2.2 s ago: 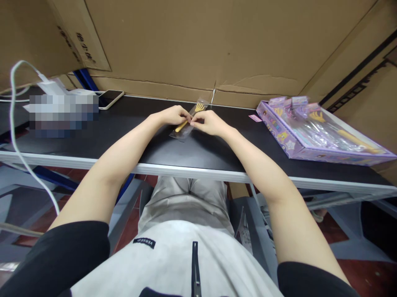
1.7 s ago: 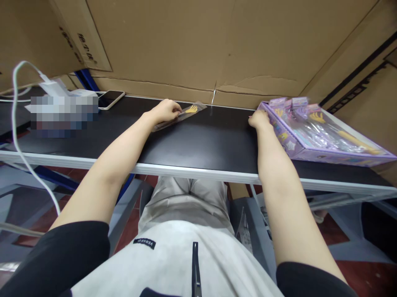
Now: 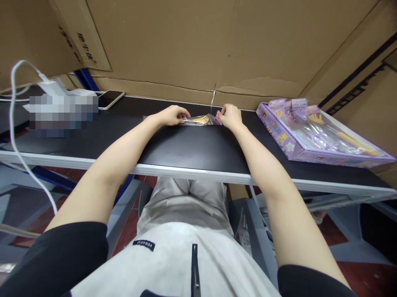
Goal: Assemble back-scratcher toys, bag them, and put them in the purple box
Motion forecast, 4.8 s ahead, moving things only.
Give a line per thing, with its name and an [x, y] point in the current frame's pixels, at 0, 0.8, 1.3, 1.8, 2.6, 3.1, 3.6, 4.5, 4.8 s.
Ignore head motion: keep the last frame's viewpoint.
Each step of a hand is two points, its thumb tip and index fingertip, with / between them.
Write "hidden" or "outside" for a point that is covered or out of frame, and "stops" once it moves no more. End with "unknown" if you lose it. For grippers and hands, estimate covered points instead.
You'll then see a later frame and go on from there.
yellow back-scratcher toy: [186, 120] [183, 120] [168, 121] stops
clear plastic bag: [187, 120] [185, 120] [168, 122] [172, 122] stops
left hand: [184, 123]/[189, 119] [177, 124]/[184, 120] [211, 126]/[208, 113] [211, 126]/[210, 115] [211, 126]/[208, 116] [210, 126]/[208, 116] [211, 126]/[210, 116] [213, 124]/[212, 115] [212, 123]/[211, 113]

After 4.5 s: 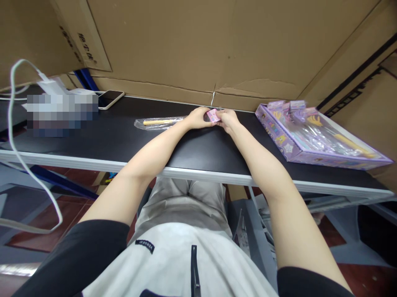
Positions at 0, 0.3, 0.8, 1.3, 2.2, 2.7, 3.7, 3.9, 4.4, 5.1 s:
yellow back-scratcher toy: [171, 122] [170, 121] [170, 121] [170, 121] [176, 122] [184, 121] [180, 103] [181, 102] [185, 106] [214, 98]
clear plastic bag: [171, 123] [171, 122] [171, 122] [171, 122] [174, 123] [185, 123] [180, 101] [181, 101] [185, 105] [214, 98]
small pink label card: [213, 116] [213, 115] [213, 114] [210, 115] [212, 113] [213, 110] [150, 80] [152, 83] [160, 86] [195, 89]
left hand: [213, 125]/[211, 116] [212, 124]/[211, 114] [210, 123]/[210, 112] [210, 124]/[210, 113] [207, 124]/[207, 112] [191, 123]/[188, 120] [175, 95]/[172, 93] [177, 97]/[175, 95] [183, 101]/[181, 99] [198, 103]/[194, 106]
right hand: [215, 112]/[215, 113] [216, 111]/[215, 113] [214, 118]/[217, 116] [210, 115]/[215, 116] [208, 110]/[212, 111] [211, 108]/[209, 115] [199, 118]/[199, 115] [200, 119]/[201, 119] [199, 115]/[198, 110] [224, 107]/[216, 100]

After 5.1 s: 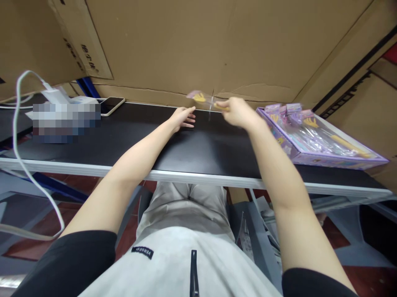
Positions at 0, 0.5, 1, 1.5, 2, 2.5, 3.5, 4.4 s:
yellow back-scratcher toy: [212, 102] [294, 128] [292, 130] stops
clear plastic bag: [212, 102] [295, 128] stops
small pink label card: [194, 94] [284, 107] stops
left hand: [197, 107]/[193, 110] [193, 115]/[193, 113] [191, 128]/[191, 127] [192, 129]/[191, 127] [148, 108]/[133, 100] [116, 107]/[100, 96] [164, 118]/[165, 114] [165, 118]/[166, 115]
right hand: [222, 111]/[214, 105] [279, 114]/[283, 112] [253, 113]/[260, 112] [218, 129]/[216, 124] [218, 129]/[216, 124] [218, 129]/[216, 124] [218, 129]/[216, 125] [223, 120]/[224, 116]

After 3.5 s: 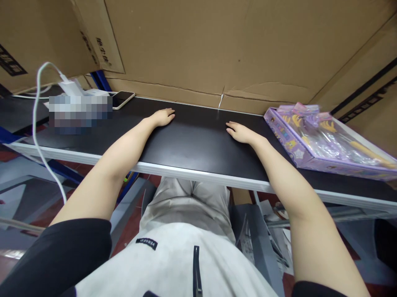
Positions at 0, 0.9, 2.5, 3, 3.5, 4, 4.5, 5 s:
yellow back-scratcher toy: [304, 134] [304, 134] [304, 134] [302, 129] [300, 123] [298, 119] [273, 102] [244, 107]
clear plastic bag: [307, 133] [307, 133] [307, 133] [304, 127] [300, 121] [298, 117] [272, 99] [245, 102]
small pink label card: [299, 108] [299, 108] [299, 108] [299, 108] [299, 108] [297, 105] [252, 67] [273, 54]
left hand: [173, 115]/[173, 111] [173, 115]/[174, 112] [173, 115]/[173, 111] [173, 115]/[173, 111] [173, 115]/[174, 111] [173, 115]/[173, 111] [174, 115]/[174, 111] [224, 127]/[223, 124]
right hand: [226, 129]/[224, 124] [232, 120]/[233, 116] unknown

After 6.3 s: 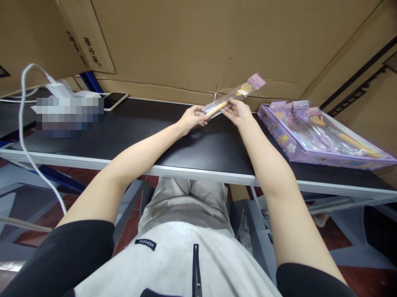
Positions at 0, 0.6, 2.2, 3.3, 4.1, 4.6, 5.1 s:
yellow back-scratcher toy: [225, 103] [223, 112] [221, 113] [188, 109] [183, 108] [184, 107] [184, 111]
clear plastic bag: [226, 101] [228, 109] [230, 111] hidden [223, 123] [214, 133] [205, 143]
small pink label card: [256, 82] [263, 92] [262, 95] hidden [246, 98] [224, 102] [203, 107]
left hand: [211, 118]/[206, 110] [205, 123]/[205, 115] [200, 120]/[205, 112] [182, 123]/[186, 113] [183, 123]/[182, 117] [186, 118]/[181, 114] [196, 105]/[194, 113]
right hand: [226, 93]/[231, 98] [247, 89]/[241, 98] [250, 102]/[246, 99] unknown

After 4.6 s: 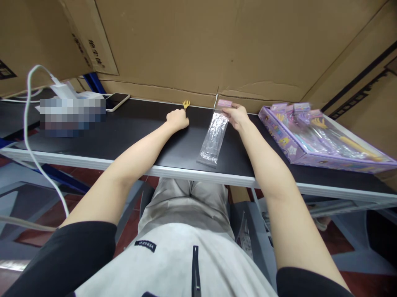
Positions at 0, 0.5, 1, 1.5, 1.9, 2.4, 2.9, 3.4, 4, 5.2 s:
clear plastic bag: [215, 134] [206, 145] [210, 138] [209, 139] [209, 140] [198, 143] [196, 143] [191, 140] [189, 135] [178, 141]
small pink label card: [225, 104] [204, 108] [211, 105] [211, 105] [207, 106] [201, 101] [205, 105] [207, 108] [208, 108] [198, 109]
left hand: [187, 120]/[182, 115] [197, 106]/[196, 114] [194, 115]/[195, 119] [184, 124]/[188, 120] [196, 105]/[196, 113] [196, 107]/[195, 109] [200, 109]/[197, 112] [200, 111]/[199, 113] [200, 113]/[200, 112] [190, 108]/[188, 112]
right hand: [222, 110]/[225, 101] [200, 113]/[208, 108] [210, 111]/[215, 105] [209, 111]/[215, 106] [204, 111]/[211, 106] [197, 109]/[203, 107] [206, 103]/[208, 101] [208, 107]/[214, 105] [209, 107]/[215, 107] [201, 113]/[203, 113]

